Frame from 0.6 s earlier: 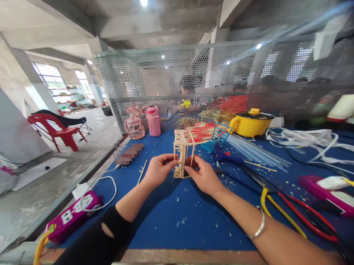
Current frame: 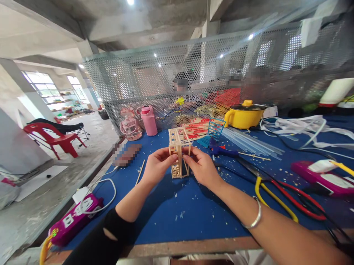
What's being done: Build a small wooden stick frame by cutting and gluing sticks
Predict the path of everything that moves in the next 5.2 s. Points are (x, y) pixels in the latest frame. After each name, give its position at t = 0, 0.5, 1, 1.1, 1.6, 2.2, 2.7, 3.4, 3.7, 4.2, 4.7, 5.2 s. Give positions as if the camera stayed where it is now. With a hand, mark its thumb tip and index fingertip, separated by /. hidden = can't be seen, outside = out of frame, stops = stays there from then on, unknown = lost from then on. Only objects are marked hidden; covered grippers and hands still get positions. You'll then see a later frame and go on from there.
blue hot glue gun: (222, 151) (222, 151) (222, 151) (222, 151) (222, 151) (222, 151) (222, 151) (222, 151) (222, 151) (222, 151) (222, 151) (216, 143)
left hand: (178, 155)/(177, 151) (180, 156)/(179, 153) (178, 155)/(179, 154) (178, 155)/(179, 154) (177, 156)/(179, 158) (177, 157)/(176, 154) (177, 156)/(176, 154) (176, 156)/(177, 153) (176, 155)/(177, 153) (177, 158)/(177, 153) (179, 163)/(171, 150) (174, 158)/(177, 157)
right hand: (183, 155)/(178, 150) (183, 153)/(178, 150) (181, 154)/(177, 151) (181, 154)/(176, 151) (180, 154)/(176, 151) (179, 155)/(176, 151) (179, 155)/(176, 150) (178, 155)/(176, 152) (179, 154)/(176, 152) (179, 154)/(177, 151) (207, 137)/(204, 136) (216, 145)/(219, 142)

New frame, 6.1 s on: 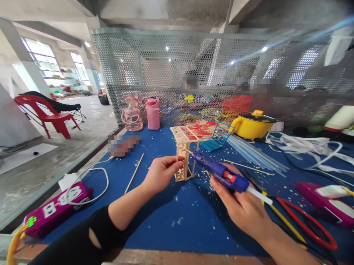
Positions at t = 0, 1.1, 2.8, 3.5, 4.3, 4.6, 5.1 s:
wooden stick frame: (185, 154) (185, 154) (195, 168) (190, 172) (189, 172) (190, 171) (182, 172)
blue hot glue gun: (220, 172) (220, 173) (235, 139) (196, 163) (194, 165) (210, 150) (219, 148)
left hand: (184, 162)/(186, 160) (184, 163)/(186, 160) (174, 161)/(174, 155) (167, 160)/(169, 155) (167, 160)/(170, 156) (165, 160)/(169, 157) (161, 150)/(163, 150)
right hand: (213, 181)/(212, 168) (214, 182)/(212, 169) (223, 146)/(217, 151) (207, 167)/(194, 157) (204, 168)/(193, 158) (212, 155)/(209, 142) (226, 154)/(217, 143)

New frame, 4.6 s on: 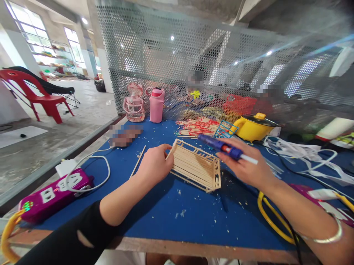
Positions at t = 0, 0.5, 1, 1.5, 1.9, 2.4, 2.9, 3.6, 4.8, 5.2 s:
wooden stick frame: (195, 166) (187, 167) (203, 169) (207, 171) (205, 172) (205, 173) (205, 172) (194, 148) (189, 146) (189, 146)
blue hot glue gun: (221, 146) (222, 147) (239, 152) stops
long wooden stick: (272, 168) (272, 168) (272, 168) (272, 168) (272, 168) (272, 168) (272, 168) (272, 168) (246, 169) (225, 170)
left hand: (172, 153)/(175, 151) (167, 143)/(169, 143) (185, 137)/(188, 133) (199, 151)/(188, 140) (196, 150)/(182, 135) (196, 150)/(182, 135) (192, 150)/(183, 136) (193, 157)/(192, 153) (191, 162)/(189, 161) (195, 157)/(193, 157)
right hand: (221, 152)/(218, 139) (228, 152)/(220, 141) (204, 164)/(204, 151) (205, 171)/(208, 157) (201, 174)/(206, 158) (201, 175)/(206, 158) (202, 175)/(208, 157) (229, 150)/(234, 139) (238, 164)/(236, 159) (219, 158)/(214, 149)

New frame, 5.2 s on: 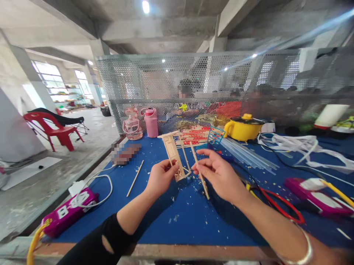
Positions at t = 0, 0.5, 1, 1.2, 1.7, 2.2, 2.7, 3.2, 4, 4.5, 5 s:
wooden stick frame: (175, 155) (181, 158) (181, 159) (183, 160) (188, 167) (189, 165) (189, 165) (188, 165) (187, 161) (182, 159) (182, 155)
long wooden stick: (200, 171) (191, 180) (191, 180) (200, 164) (204, 156) (207, 152) (206, 152) (206, 152) (212, 147) (200, 156) (187, 152)
left hand: (181, 164)/(181, 164) (187, 167)/(190, 164) (190, 169)/(193, 166) (187, 167)/(190, 165) (184, 165)/(183, 162) (185, 150)/(184, 152) (185, 150)/(186, 152) (185, 150)/(187, 152) (178, 150)/(178, 150) (160, 145)/(171, 151) (164, 153)/(169, 159)
right hand: (197, 162)/(195, 154) (186, 165)/(182, 166) (187, 168)/(182, 168) (198, 157)/(197, 156) (188, 161)/(191, 162) (188, 158)/(192, 156) (188, 159)/(191, 156) (188, 160)/(191, 157) (207, 147)/(205, 150) (196, 158)/(192, 156) (197, 152)/(190, 150)

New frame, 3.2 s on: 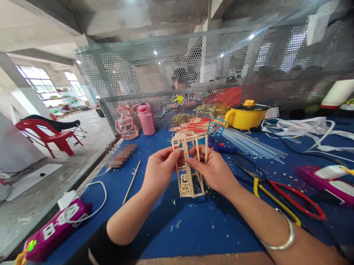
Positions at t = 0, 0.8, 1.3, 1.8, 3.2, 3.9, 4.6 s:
wooden stick frame: (188, 166) (186, 161) (180, 158) (180, 153) (172, 166) stops
long wooden stick: (206, 149) (214, 142) (200, 152) (185, 149) (188, 255) (184, 224) (200, 245)
blue-handled cutting pliers: (219, 192) (219, 192) (219, 192) (219, 192) (215, 178) (235, 149) (235, 215)
left hand: (182, 149)/(184, 150) (174, 149)/(174, 148) (153, 145)/(166, 150) (159, 153)/(165, 159) (193, 216)/(196, 223) (190, 209)/(199, 226) (209, 213)/(211, 235)
right hand: (186, 159)/(190, 155) (207, 142)/(206, 145) (196, 155)/(191, 154) (196, 149)/(189, 146) (227, 178)/(227, 171) (246, 165)/(240, 166) (241, 247)/(207, 190)

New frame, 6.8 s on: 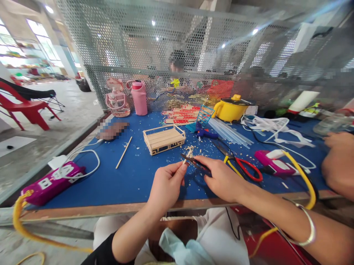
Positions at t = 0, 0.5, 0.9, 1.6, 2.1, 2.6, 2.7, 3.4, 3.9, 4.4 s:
long wooden stick: (178, 175) (171, 184) (166, 176) (136, 151) (132, 161) stops
blue-handled cutting pliers: (198, 165) (191, 164) (187, 160) (193, 167) (191, 174) (194, 181) (199, 184) (201, 151) stops
short wooden stick piece: hidden hidden hidden hidden (179, 159) (180, 166) (172, 161) (173, 163) (176, 165) (178, 168)
left hand: (188, 163)/(189, 178) (183, 164)/(185, 167) (177, 161)/(181, 165) (139, 150)/(136, 138) (179, 159)/(183, 161) (183, 166)/(182, 169) (177, 162)/(176, 165) (176, 164)/(175, 168) (179, 168)/(177, 171) (180, 170)/(178, 172)
right hand: (206, 174)/(188, 160) (199, 171)/(189, 166) (196, 171)/(186, 162) (207, 185)/(188, 176) (209, 194)/(185, 187) (221, 209)/(180, 200) (231, 210)/(183, 194) (211, 152)/(216, 153) (244, 176)/(245, 171) (257, 182)/(255, 184)

